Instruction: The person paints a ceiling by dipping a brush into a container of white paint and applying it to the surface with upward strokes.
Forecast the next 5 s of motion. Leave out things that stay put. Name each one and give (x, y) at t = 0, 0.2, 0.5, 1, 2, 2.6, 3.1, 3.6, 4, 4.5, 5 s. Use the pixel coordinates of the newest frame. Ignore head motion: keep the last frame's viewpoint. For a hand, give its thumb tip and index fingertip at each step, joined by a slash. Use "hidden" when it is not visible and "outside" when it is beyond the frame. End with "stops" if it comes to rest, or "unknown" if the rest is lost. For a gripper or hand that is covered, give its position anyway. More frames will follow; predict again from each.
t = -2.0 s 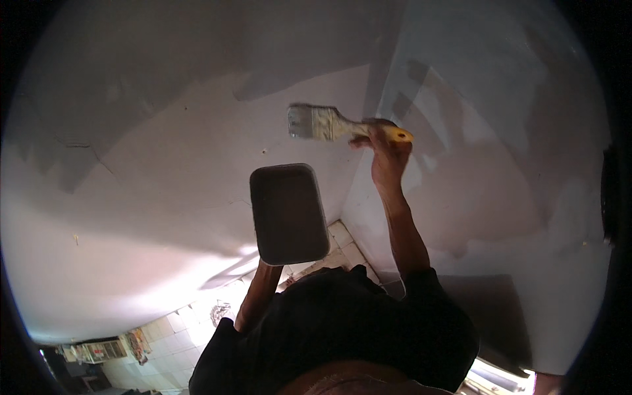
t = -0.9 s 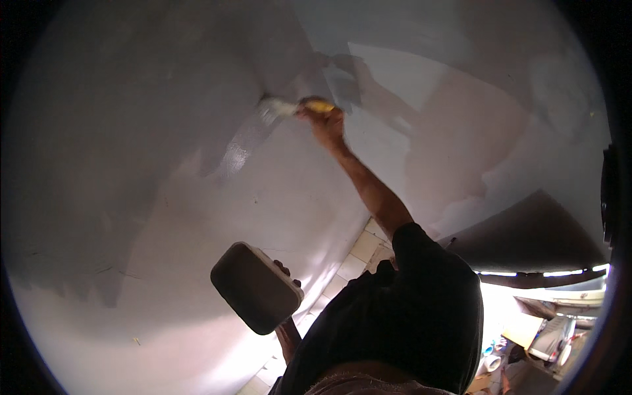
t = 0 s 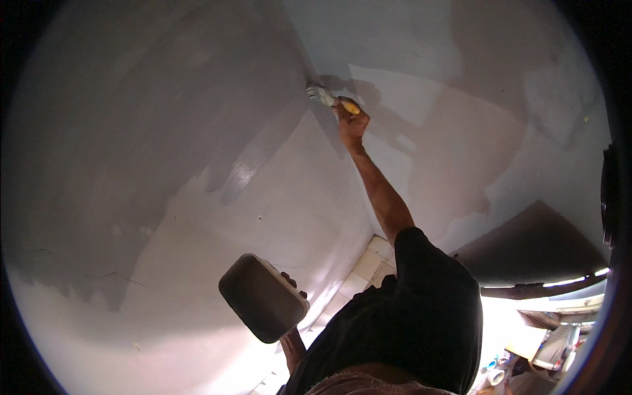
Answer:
yellow-handled paintbrush: (333, 101) (301, 138) (269, 176) (318, 130) (365, 124) (299, 167) (308, 137) (343, 84) (295, 161) (365, 101) (311, 301)
rectangular paint container: (263, 297) (264, 296) (264, 300) (295, 271) (293, 303) (294, 311) (291, 312) (286, 312) (291, 305) (292, 304) (318, 300)
left hand: (257, 287)/(276, 270) (258, 286)/(277, 269) (256, 294)/(272, 275) (273, 289)/(280, 268) (299, 290)/(311, 285) (318, 326)/(316, 314) (297, 299)/(310, 292) (279, 307)/(289, 296) (287, 302)/(299, 289) (291, 297)/(304, 283) (290, 307)/(300, 287)
right hand: (336, 106)/(336, 102) (302, 148)/(303, 142) (277, 177)/(276, 172) (321, 131)/(322, 128) (366, 124)/(365, 122) (307, 166)/(305, 159) (311, 145)/(311, 139) (340, 86)/(337, 84) (296, 160)/(295, 152) (366, 100)/(364, 99) (307, 296)/(303, 288)

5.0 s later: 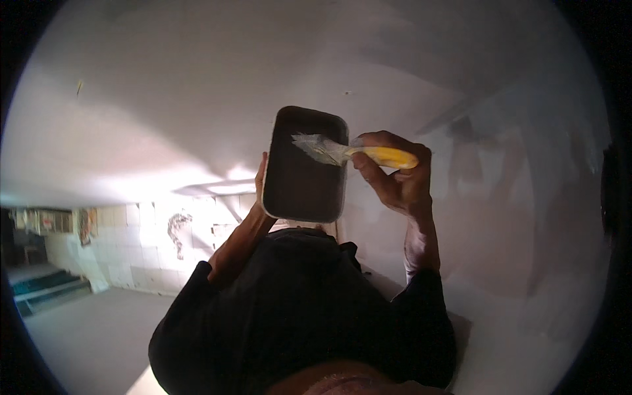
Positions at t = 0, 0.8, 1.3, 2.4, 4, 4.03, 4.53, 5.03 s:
yellow-handled paintbrush: (353, 152) (335, 129) (345, 114) (350, 110) (324, 70) (311, 73) (434, 90) (325, 52)
rectangular paint container: (305, 166) (310, 154) (315, 155) (311, 149) (241, 149) (241, 149) (244, 150) (235, 150)
left hand: (273, 142)/(306, 137) (274, 142)/(306, 137) (278, 141)/(309, 137) (275, 138)/(300, 131) (240, 146)/(260, 139) (240, 147)/(259, 139) (241, 144)/(269, 140) (228, 146)/(256, 138)
right hand: (359, 144)/(363, 132) (330, 130)/(337, 126) (343, 121)/(349, 109) (350, 119)/(355, 105) (324, 81)/(332, 74) (306, 83)/(315, 75) (432, 94)/(438, 94) (319, 62)/(333, 50)

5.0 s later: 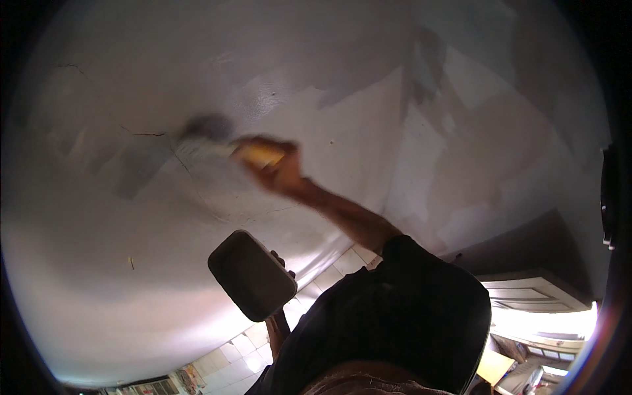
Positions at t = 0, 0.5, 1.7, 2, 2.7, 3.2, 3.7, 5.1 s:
yellow-handled paintbrush: (235, 150) (265, 148) (263, 240) (269, 232) (273, 248) (248, 245) (236, 254) (243, 243)
rectangular paint container: (252, 276) (252, 275) (284, 264) (296, 258) (301, 274) (283, 276) (271, 272) (279, 251)
left hand: (243, 277)/(263, 253) (246, 274)/(264, 253) (257, 280)/(262, 261) (266, 278)/(275, 256) (283, 289)/(296, 266) (263, 295)/(279, 278) (247, 287)/(264, 271) (255, 264)/(259, 250)
right hand: (240, 162)/(239, 143) (260, 158)/(259, 145) (258, 242)/(261, 233) (264, 234)/(267, 226) (275, 257)/(271, 245) (250, 257)/(247, 240) (237, 261)/(238, 248) (245, 240)/(247, 233)

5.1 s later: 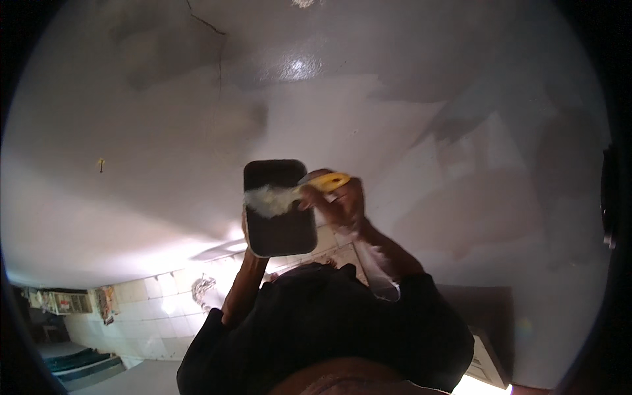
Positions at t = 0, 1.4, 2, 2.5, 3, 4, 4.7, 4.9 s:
yellow-handled paintbrush: (296, 193) (398, 107) (307, 137) (390, 110) (401, 103) (451, 107) (323, 188) (345, 176)
rectangular paint container: (279, 210) (253, 213) (235, 225) (233, 228) (237, 230) (232, 230) (298, 217) (311, 214)
left hand: (252, 213)/(259, 201) (244, 216)/(275, 199) (231, 219)/(252, 207) (221, 222)/(253, 206) (226, 228)/(255, 205) (234, 220)/(252, 210) (262, 222)/(280, 203) (273, 219)/(291, 201)
right hand: (304, 191)/(302, 184) (405, 114)/(402, 109) (310, 149)/(316, 139) (383, 119)/(393, 114) (398, 111)/(402, 107) (453, 112)/(455, 110) (315, 191)/(323, 185) (339, 175)/(345, 174)

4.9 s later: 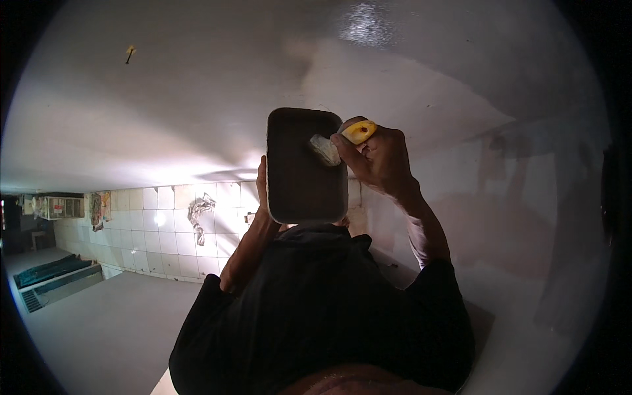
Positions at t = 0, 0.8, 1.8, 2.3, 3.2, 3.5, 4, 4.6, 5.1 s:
yellow-handled paintbrush: (342, 141) (410, 132) (389, 124) (408, 149) (417, 134) (378, 179) (410, 141) (392, 191) (512, 167)
rectangular paint container: (306, 167) (347, 163) (341, 160) (340, 156) (341, 158) (341, 160) (340, 162) (330, 155) (335, 160)
left hand: (267, 161)/(290, 149) (310, 150)/(336, 145) (303, 145)/(331, 140) stops
right hand: (334, 139)/(343, 139) (404, 143)/(414, 132) (390, 133)/(395, 119) (409, 154)/(419, 144) (412, 145)/(425, 133) (377, 186)/(382, 170) (405, 151)/(419, 137) (390, 201)/(396, 182) (513, 171)/(513, 167)

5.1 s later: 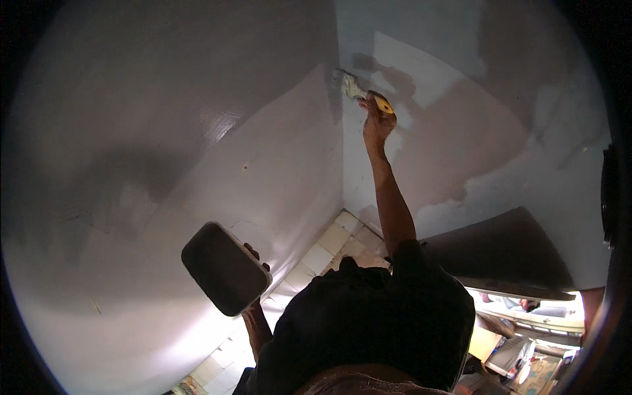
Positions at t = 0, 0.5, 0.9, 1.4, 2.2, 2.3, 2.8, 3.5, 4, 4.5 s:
yellow-handled paintbrush: (366, 96) (266, 168) (359, 90) (256, 171) (266, 144) (304, 109) (228, 187) (314, 73) (363, 53) (216, 207)
rectangular paint container: (225, 269) (216, 278) (219, 278) (220, 277) (221, 278) (221, 276) (221, 275) (221, 277) (223, 270) (232, 253)
left hand: (218, 276)/(235, 246) (220, 281)/(235, 258) (218, 272)/(230, 254) (225, 274)/(230, 259) (208, 269)/(227, 246) (208, 270)/(227, 245) (207, 277)/(223, 244) (210, 277)/(221, 249) (219, 268)/(230, 245) (210, 272)/(216, 251)
right hand: (370, 97)/(368, 94) (270, 179)/(270, 169) (359, 94)/(358, 92) (260, 181)/(259, 169) (269, 153)/(270, 143) (308, 115)/(308, 110) (235, 198)/(232, 186) (316, 83)/(319, 77) (358, 58)/(358, 55) (217, 193)/(216, 186)

